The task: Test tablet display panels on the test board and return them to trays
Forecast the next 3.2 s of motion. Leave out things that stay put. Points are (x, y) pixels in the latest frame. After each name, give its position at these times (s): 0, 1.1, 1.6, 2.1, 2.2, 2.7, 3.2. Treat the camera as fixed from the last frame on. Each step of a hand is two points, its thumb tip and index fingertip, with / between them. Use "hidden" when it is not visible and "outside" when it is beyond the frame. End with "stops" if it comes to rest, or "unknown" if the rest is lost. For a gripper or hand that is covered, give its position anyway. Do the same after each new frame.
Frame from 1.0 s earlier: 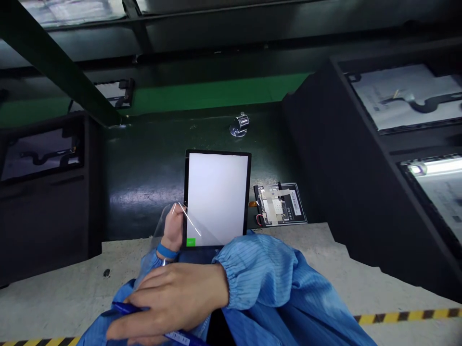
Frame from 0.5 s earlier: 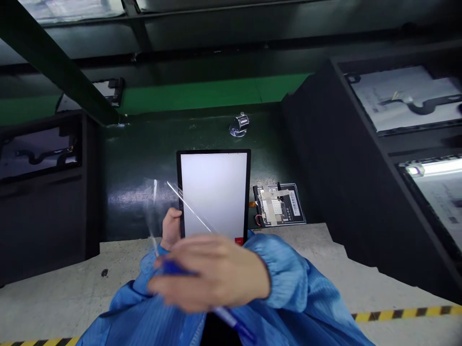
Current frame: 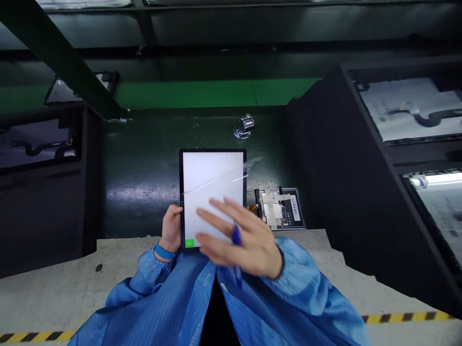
blue pen: (237, 252) (298, 211) (283, 224) (278, 180) (276, 169) (269, 190) (244, 202)
tablet display panel: (213, 199) hidden (203, 197) (200, 226) (199, 223) (195, 202) (196, 204)
orange ribbon cable: (251, 207) (251, 207) hidden hidden hidden (248, 194) (226, 198)
right hand: (201, 241)/(194, 224) (286, 195)/(280, 193) (262, 204)/(259, 195) unknown

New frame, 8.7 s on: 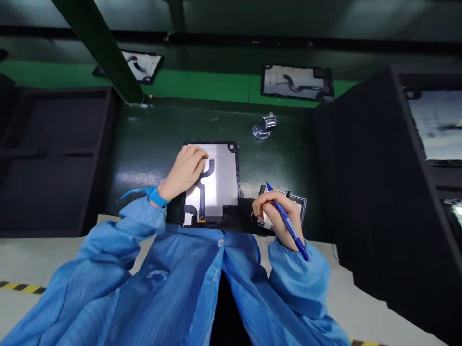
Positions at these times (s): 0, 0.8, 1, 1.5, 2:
blue pen: (287, 222) (268, 220) (269, 221) (266, 220) (264, 220)
left hand: (202, 159)/(205, 162) (229, 194)/(228, 197) (227, 194)/(229, 197) (228, 198)/(231, 202) (227, 199)/(230, 204)
right hand: (260, 200)/(255, 206) (239, 198)/(239, 202) stops

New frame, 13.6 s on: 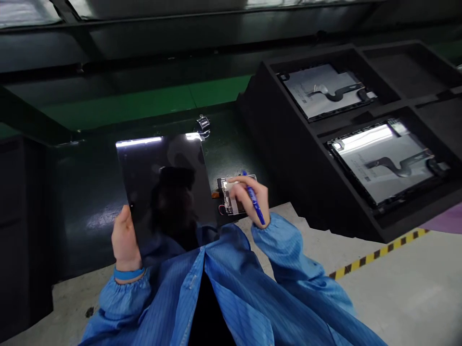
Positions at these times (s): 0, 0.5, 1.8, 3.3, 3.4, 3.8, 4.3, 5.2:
blue pen: (253, 198) (231, 181) (210, 200) (227, 190) (219, 190) (222, 197) (240, 190) (226, 198)
tablet display panel: (167, 197) (169, 254) (158, 205) (94, 87) (68, 93) stops
tablet display panel: hidden (156, 160) (156, 160) (156, 160) (156, 160) (175, 199) (133, 200) (173, 194)
orange ribbon cable: (215, 194) hidden (193, 198) (193, 199) (191, 200) (196, 200) (198, 197) (204, 188)
left hand: (137, 210)/(146, 204) (148, 215)/(165, 204) (184, 204)/(182, 208) (109, 77)/(105, 72) (134, 144)/(133, 131) (194, 234)/(181, 205) (154, 232)/(151, 217) (160, 161)/(172, 189)
right hand: (232, 183)/(227, 182) (209, 181)/(201, 167) (193, 201)/(201, 199) (212, 186)/(209, 178) (209, 192)/(203, 178) (211, 199)/(206, 189) (218, 183)/(219, 184) (203, 192)/(201, 192)

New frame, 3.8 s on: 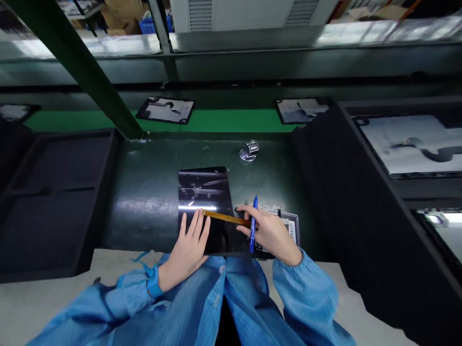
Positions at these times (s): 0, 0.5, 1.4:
blue pen: (253, 225) (282, 228) (265, 232)
tablet display panel: (206, 210) (172, 199) (211, 208)
orange ribbon cable: (225, 218) (230, 217) (242, 213)
left hand: (213, 252)/(210, 218) (180, 234)/(180, 219) (207, 172)/(208, 201)
right hand: (241, 223)/(238, 211) (258, 212)/(258, 213) (241, 217)/(238, 215)

